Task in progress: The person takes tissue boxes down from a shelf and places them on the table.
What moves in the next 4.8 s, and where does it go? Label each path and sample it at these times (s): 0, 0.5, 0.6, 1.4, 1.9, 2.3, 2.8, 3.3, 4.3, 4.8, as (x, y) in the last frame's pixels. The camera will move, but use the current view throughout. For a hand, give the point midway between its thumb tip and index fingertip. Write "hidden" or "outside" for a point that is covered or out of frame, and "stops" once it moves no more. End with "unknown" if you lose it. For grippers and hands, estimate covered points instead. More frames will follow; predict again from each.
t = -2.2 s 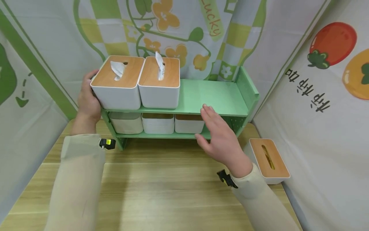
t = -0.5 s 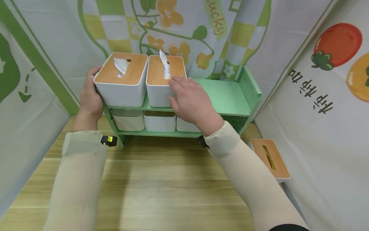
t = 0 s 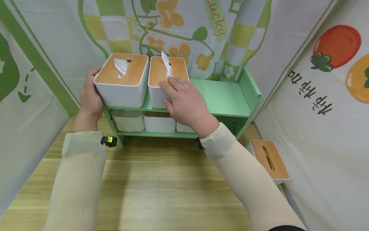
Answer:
white tissue box with wooden lid: (168, 81) (173, 81) (173, 81) (186, 83) (197, 83) (206, 84) (209, 86) (209, 86) (212, 91) (212, 93)
right hand: (159, 92) (155, 93) (153, 93) (165, 97) (177, 97) (185, 97) (189, 96) (191, 96) (193, 104) (194, 102)

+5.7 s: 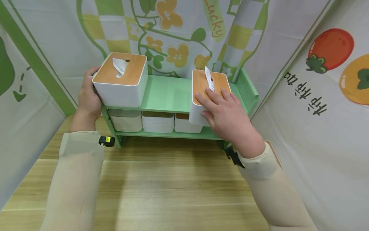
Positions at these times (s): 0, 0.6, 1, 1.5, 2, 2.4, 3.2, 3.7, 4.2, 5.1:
white tissue box with wooden lid: (211, 97) (211, 97) (211, 98) (211, 98) (211, 98) (212, 100) (211, 103) (211, 105) (210, 110) (205, 127)
right hand: (194, 106) (197, 105) (218, 98) (224, 106) (223, 103) (224, 102) (221, 101) (222, 102) (220, 107) (217, 122)

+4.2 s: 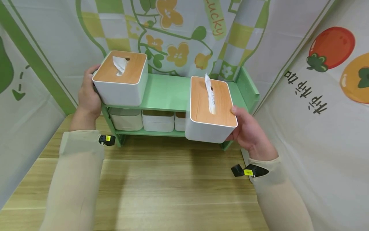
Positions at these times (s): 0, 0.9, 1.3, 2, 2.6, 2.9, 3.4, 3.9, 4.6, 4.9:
white tissue box with wooden lid: (210, 109) (206, 126) (204, 129) (203, 131) (201, 136) (200, 139) (199, 143) (198, 148) (198, 153) (198, 154)
right hand: (221, 106) (218, 121) (216, 124) (214, 125) (212, 130) (211, 133) (209, 136) (207, 142) (207, 147) (207, 149)

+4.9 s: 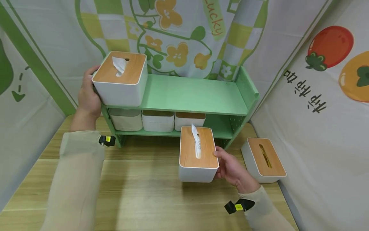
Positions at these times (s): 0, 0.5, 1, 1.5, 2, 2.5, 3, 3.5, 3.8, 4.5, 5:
white tissue box with wooden lid: (198, 154) (197, 158) (193, 164) (193, 166) (191, 167) (191, 166) (192, 166) (192, 166) (192, 166) (200, 166) (205, 166)
right hand: (207, 148) (205, 153) (202, 157) (201, 159) (199, 161) (198, 161) (199, 157) (182, 169) (178, 174) (182, 173) (187, 174)

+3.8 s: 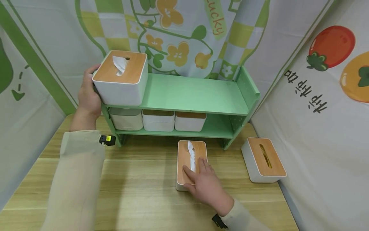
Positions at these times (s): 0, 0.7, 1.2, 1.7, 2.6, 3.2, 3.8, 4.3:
white tissue box with wooden lid: (192, 166) (201, 166) (206, 166) (213, 166) (227, 166) (232, 165) (234, 165) (236, 165)
right hand: (179, 174) (182, 173) (187, 174) (195, 173) (209, 172) (215, 172) (218, 171) (221, 172)

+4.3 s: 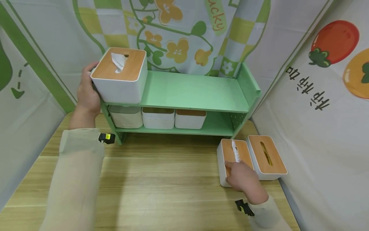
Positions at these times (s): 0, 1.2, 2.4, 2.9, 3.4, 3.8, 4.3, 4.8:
right hand: (221, 170) (225, 170) (226, 171) (215, 159) (178, 126) (158, 107) (131, 95) (124, 86)

